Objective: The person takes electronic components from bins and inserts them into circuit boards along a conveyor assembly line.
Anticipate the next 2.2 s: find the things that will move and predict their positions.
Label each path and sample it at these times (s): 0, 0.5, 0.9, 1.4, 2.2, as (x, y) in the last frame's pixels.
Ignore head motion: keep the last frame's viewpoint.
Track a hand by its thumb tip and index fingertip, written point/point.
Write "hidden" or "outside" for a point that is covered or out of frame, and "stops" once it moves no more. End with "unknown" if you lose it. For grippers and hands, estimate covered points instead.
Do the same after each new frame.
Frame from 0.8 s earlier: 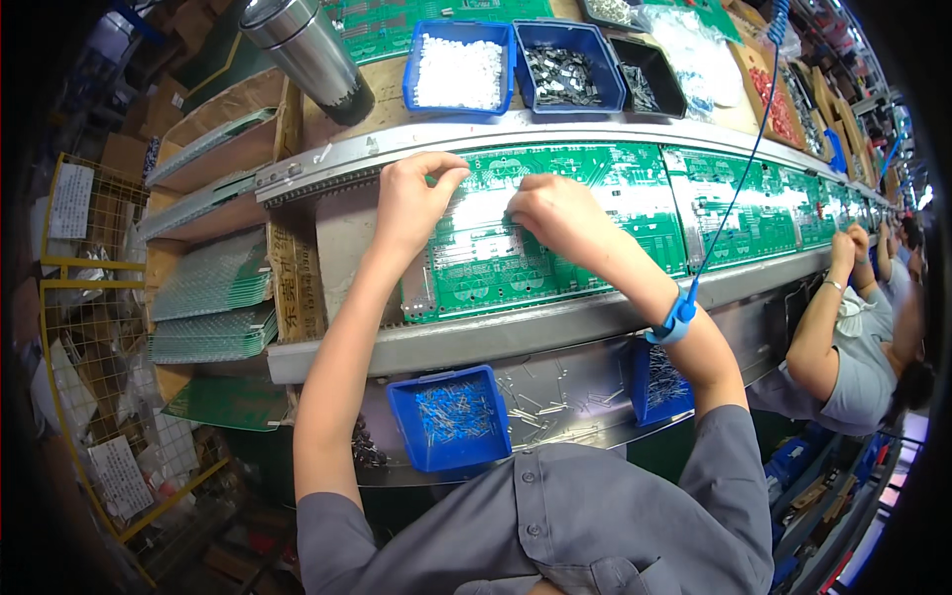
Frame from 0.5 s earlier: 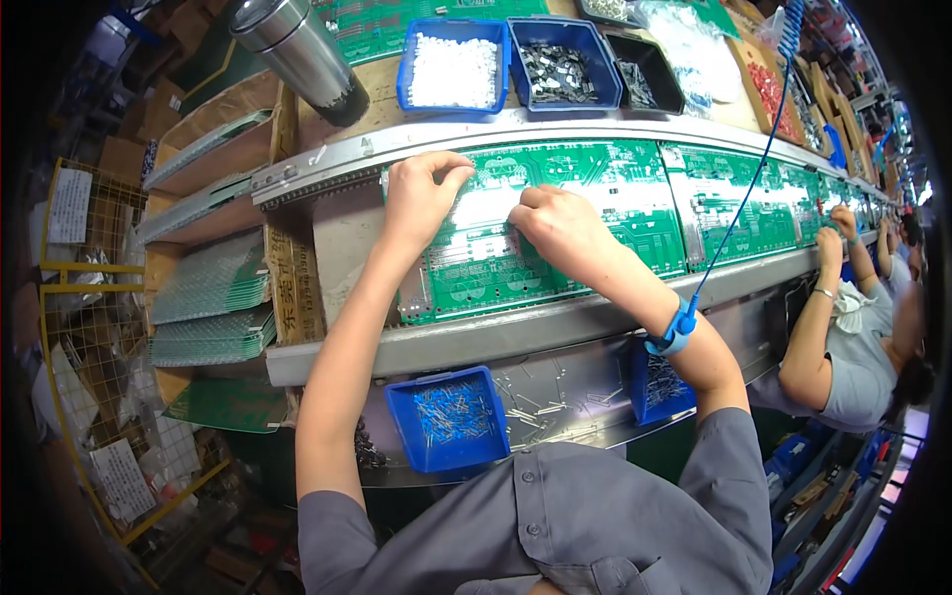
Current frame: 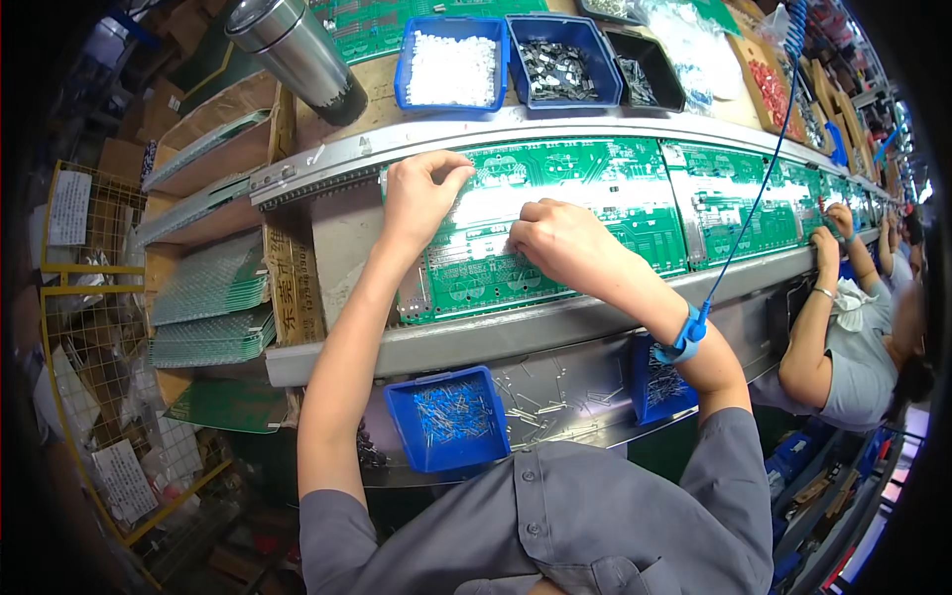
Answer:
left hand: (467, 169)/(465, 164) (471, 176)/(470, 171) (471, 178)/(471, 174) (518, 243)/(515, 232) (538, 284)/(541, 277)
right hand: (527, 243)/(525, 241) (544, 249)/(541, 246) (557, 233)/(542, 230) (584, 225)/(577, 215) (569, 234)/(566, 221)

